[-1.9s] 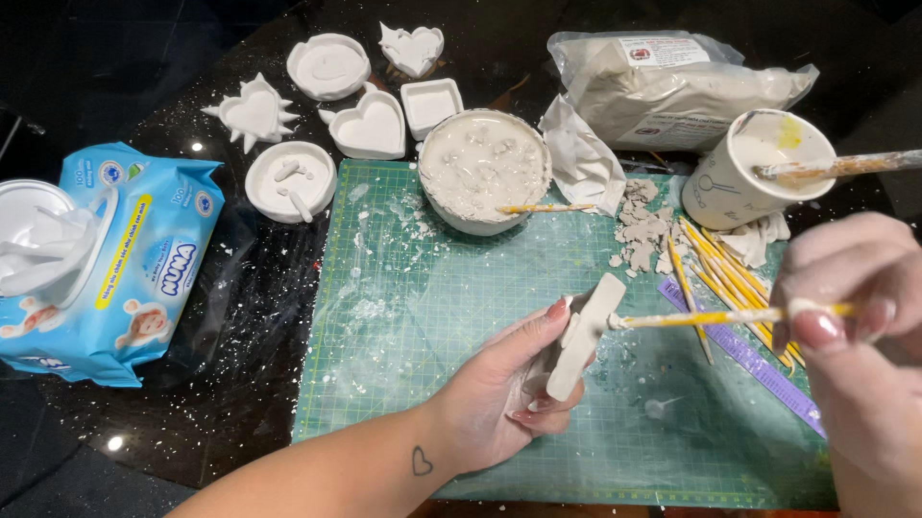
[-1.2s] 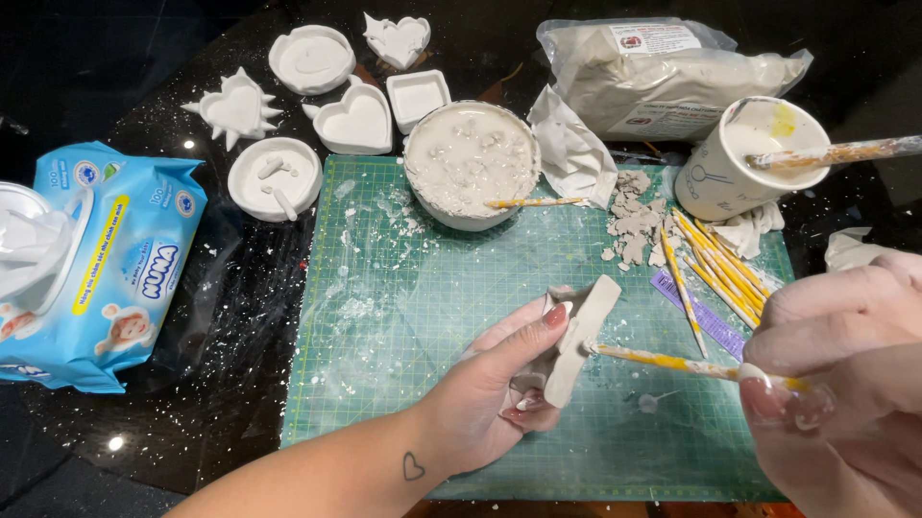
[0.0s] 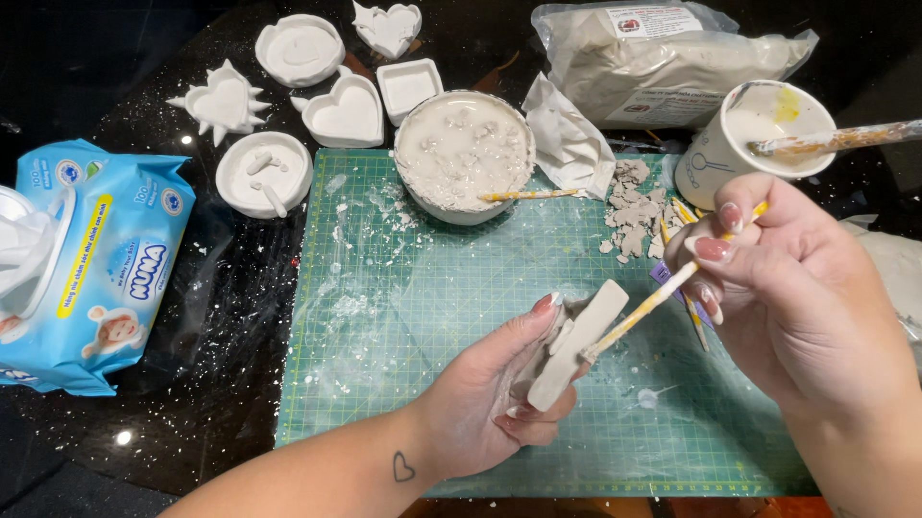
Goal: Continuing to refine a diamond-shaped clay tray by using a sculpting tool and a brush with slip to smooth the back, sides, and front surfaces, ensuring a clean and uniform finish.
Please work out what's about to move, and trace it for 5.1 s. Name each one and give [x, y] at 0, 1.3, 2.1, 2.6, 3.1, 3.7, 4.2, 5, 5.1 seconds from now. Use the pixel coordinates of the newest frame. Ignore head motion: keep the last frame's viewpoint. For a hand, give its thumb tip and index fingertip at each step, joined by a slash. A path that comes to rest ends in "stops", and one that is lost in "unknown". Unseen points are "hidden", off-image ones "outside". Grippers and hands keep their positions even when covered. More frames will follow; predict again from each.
gray diamond-shaped clay tray: [571, 345] [568, 342] [570, 341] [572, 344] [574, 346] [574, 353] [580, 368] stops
yellow clay-smeared sculpting tool: [676, 281] [718, 372] [677, 422] [659, 450] [646, 469] [735, 320] [690, 309] [714, 313] [726, 302]
left hand: [551, 302]/[590, 339] [557, 316]/[577, 295] [562, 321]/[580, 286] [567, 323]/[582, 288] [568, 327]/[582, 291] [560, 324]/[593, 307] [570, 336]/[607, 310] [570, 339]/[602, 307] [569, 341]/[600, 308]
right hand: [695, 245]/[729, 232] [771, 356]/[780, 396] [716, 429]/[723, 476] unknown

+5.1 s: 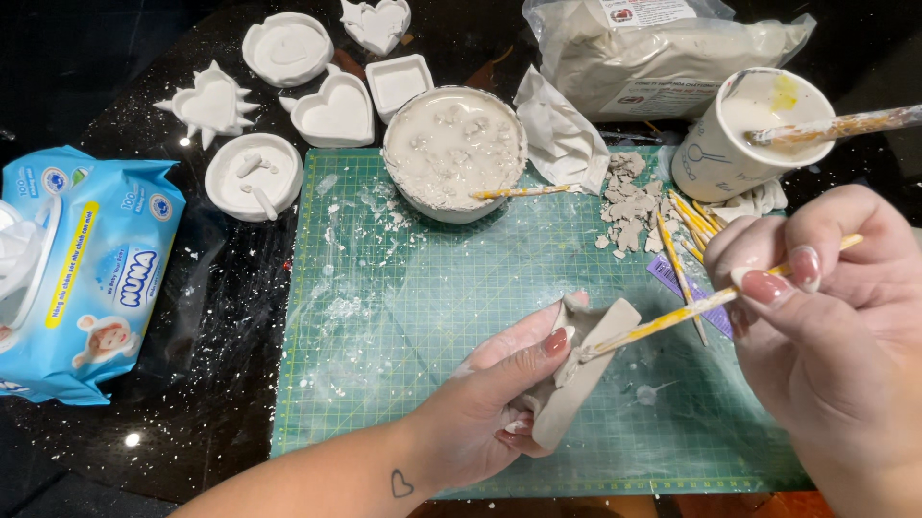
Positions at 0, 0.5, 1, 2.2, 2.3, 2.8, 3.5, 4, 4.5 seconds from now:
gray diamond-shaped clay tray: [576, 370] [576, 370] [576, 371] [575, 370] [573, 369] [565, 358] [552, 333] stops
yellow clay-smeared sculpting tool: [720, 298] [719, 303] [713, 310] [741, 310] [714, 328] [788, 239] [599, 346] [587, 350] [620, 288]
left hand: [562, 340]/[594, 305] [562, 341]/[595, 303] [563, 342]/[594, 303] [561, 341]/[597, 307] [561, 340]/[597, 305] [552, 335]/[566, 280] [544, 322]/[557, 283] [539, 326]/[551, 273] [539, 319]/[545, 266]
right hand: [754, 281]/[813, 279] [751, 290]/[807, 288] [742, 293]/[802, 290] [776, 293]/[836, 290] [755, 311]/[808, 307] [896, 269]/[908, 226] [636, 425]/[633, 440] [661, 430]/[633, 450] [693, 399]/[659, 414]

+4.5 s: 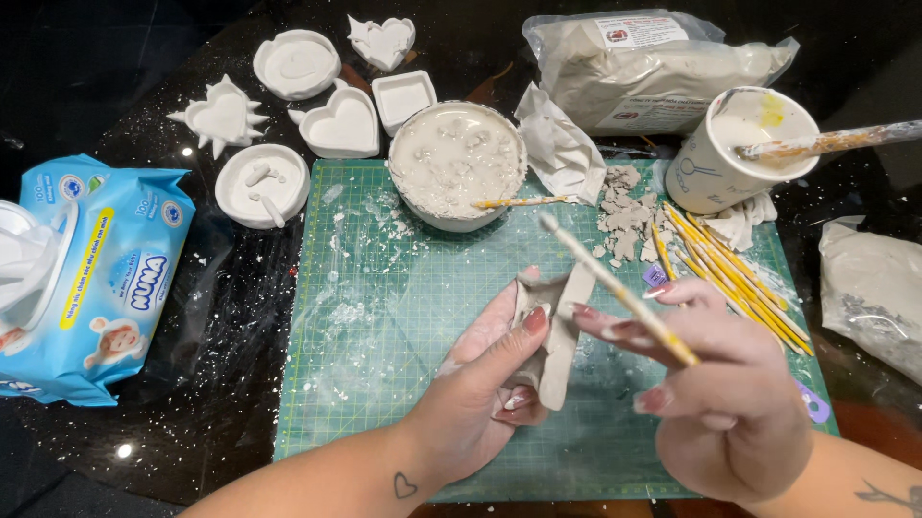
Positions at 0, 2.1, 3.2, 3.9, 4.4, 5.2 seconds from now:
gray diamond-shaped clay tray: [552, 334] [530, 318] [576, 385] [579, 386] [581, 393] [544, 355]
yellow clay-smeared sculpting tool: [619, 291] [713, 340] [536, 251] [541, 245] [527, 258] [774, 333]
left hand: [542, 322]/[547, 272] [519, 303]/[523, 250] [552, 314]/[600, 360] [564, 331]/[576, 372] [569, 335]/[582, 378] [536, 320]/[545, 266]
right hand: [689, 395]/[657, 411] [792, 361]/[744, 360] [577, 252]/[556, 272] [573, 240]/[577, 278] [536, 255]/[559, 286] [863, 340]/[857, 362]

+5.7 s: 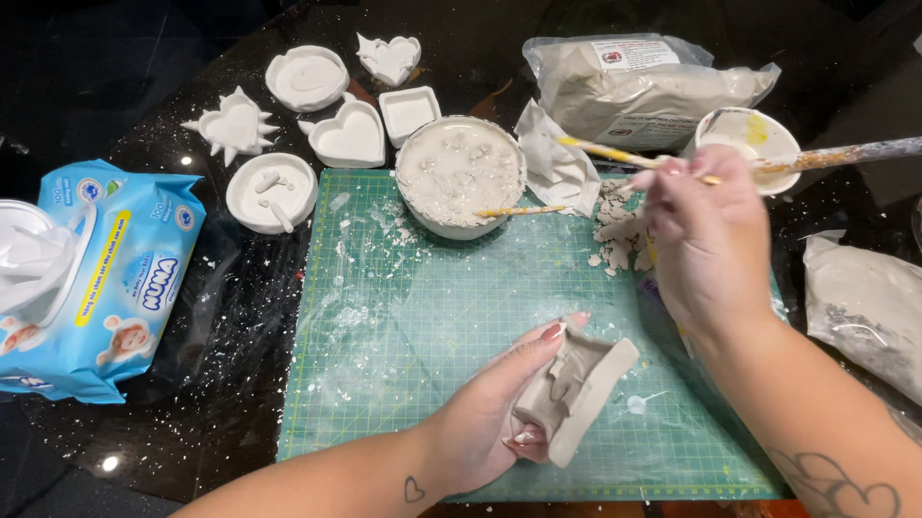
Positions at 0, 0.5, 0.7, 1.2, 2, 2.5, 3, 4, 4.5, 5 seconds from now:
gray diamond-shaped clay tray: [576, 391] [571, 388] [575, 391] [566, 383] [544, 356] [549, 347] [550, 355] stops
yellow clay-smeared sculpting tool: [641, 161] [611, 189] [602, 183] [665, 186] [743, 356] [698, 387] [701, 393] [660, 433] [661, 435] [677, 426]
left hand: [558, 337]/[589, 323] [551, 333]/[587, 320] [556, 333]/[589, 325] [549, 326]/[584, 324] [531, 314]/[553, 291] [541, 323]/[546, 285] [539, 323]/[561, 298] [546, 327]/[559, 295] stops
right hand: [665, 176]/[695, 178] [633, 190]/[666, 187] [626, 170]/[654, 180] [689, 186]/[716, 171] [750, 376]/[792, 379] [680, 387]/[714, 410] [685, 392]/[722, 408] [654, 438]/[665, 457] [662, 442]/[671, 456] [658, 424]/[680, 446]

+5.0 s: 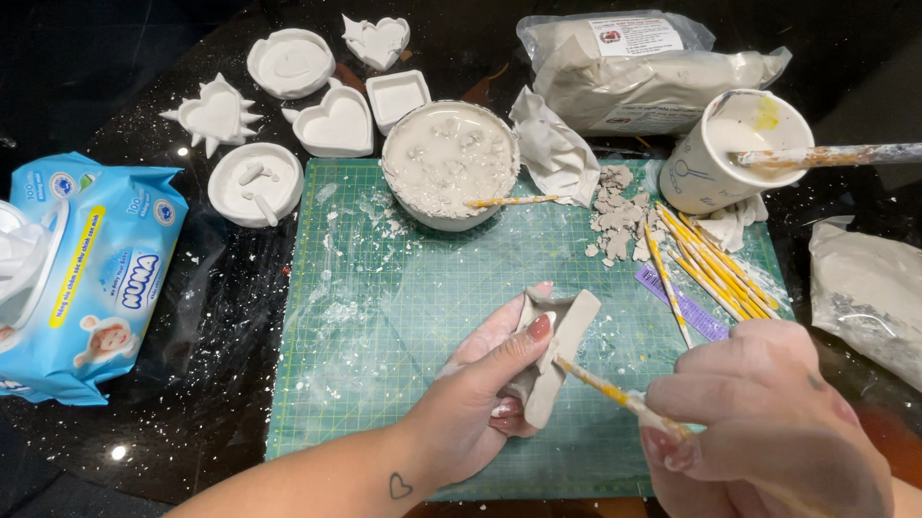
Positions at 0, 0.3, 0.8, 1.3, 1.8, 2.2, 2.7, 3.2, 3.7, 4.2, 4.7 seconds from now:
yellow clay-smeared sculpting tool: [677, 429] [682, 440] [692, 406] [680, 413] [693, 401] [670, 396] [703, 407] [693, 281] [675, 297] [708, 193] [673, 310]
left hand: [544, 326]/[555, 291] [541, 323]/[554, 289] [543, 325]/[559, 293] [544, 325]/[559, 297] [536, 317]/[564, 303] [538, 315]/[564, 319] [538, 312]/[561, 327] [532, 309]/[533, 405] [541, 317]/[561, 372] [549, 322]/[565, 364] [537, 320]/[555, 361]
right hand: [658, 426]/[680, 450] [695, 432]/[725, 454] [667, 403]/[718, 427] [651, 410]/[685, 427] [664, 395]/[702, 421] [645, 394]/[667, 414] [669, 404]/[698, 425] [707, 263]/[748, 253] [683, 282]/[722, 270] [715, 190]/[763, 184] [680, 292]/[726, 286]

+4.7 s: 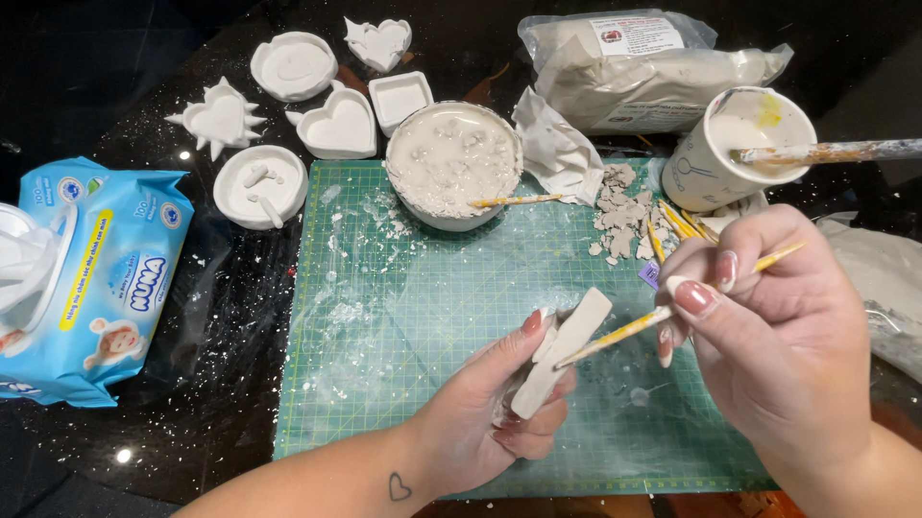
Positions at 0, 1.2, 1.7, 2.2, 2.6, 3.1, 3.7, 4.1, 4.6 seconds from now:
gray diamond-shaped clay tray: [555, 354] [556, 361] [557, 365] [560, 373] [562, 373] [552, 362] [568, 371] stops
yellow clay-smeared sculpting tool: [678, 307] [681, 285] [658, 305] [654, 305] [665, 310] [742, 274] [748, 283] [766, 302] [680, 317]
left hand: [543, 318]/[561, 359] [542, 326]/[570, 358] [544, 327]/[579, 355] [552, 335]/[583, 360] [552, 336]/[591, 348] [534, 321]/[548, 418] [553, 341]/[595, 336] [558, 347]/[596, 335] [558, 344]/[588, 347]
right hand: [685, 289]/[730, 282] [689, 268]/[729, 259] [666, 289]/[706, 282] [663, 286]/[702, 279] [675, 290]/[714, 281] [755, 254]/[798, 250] [764, 260]/[809, 255] [779, 285]/[824, 274] [693, 304]/[728, 289]

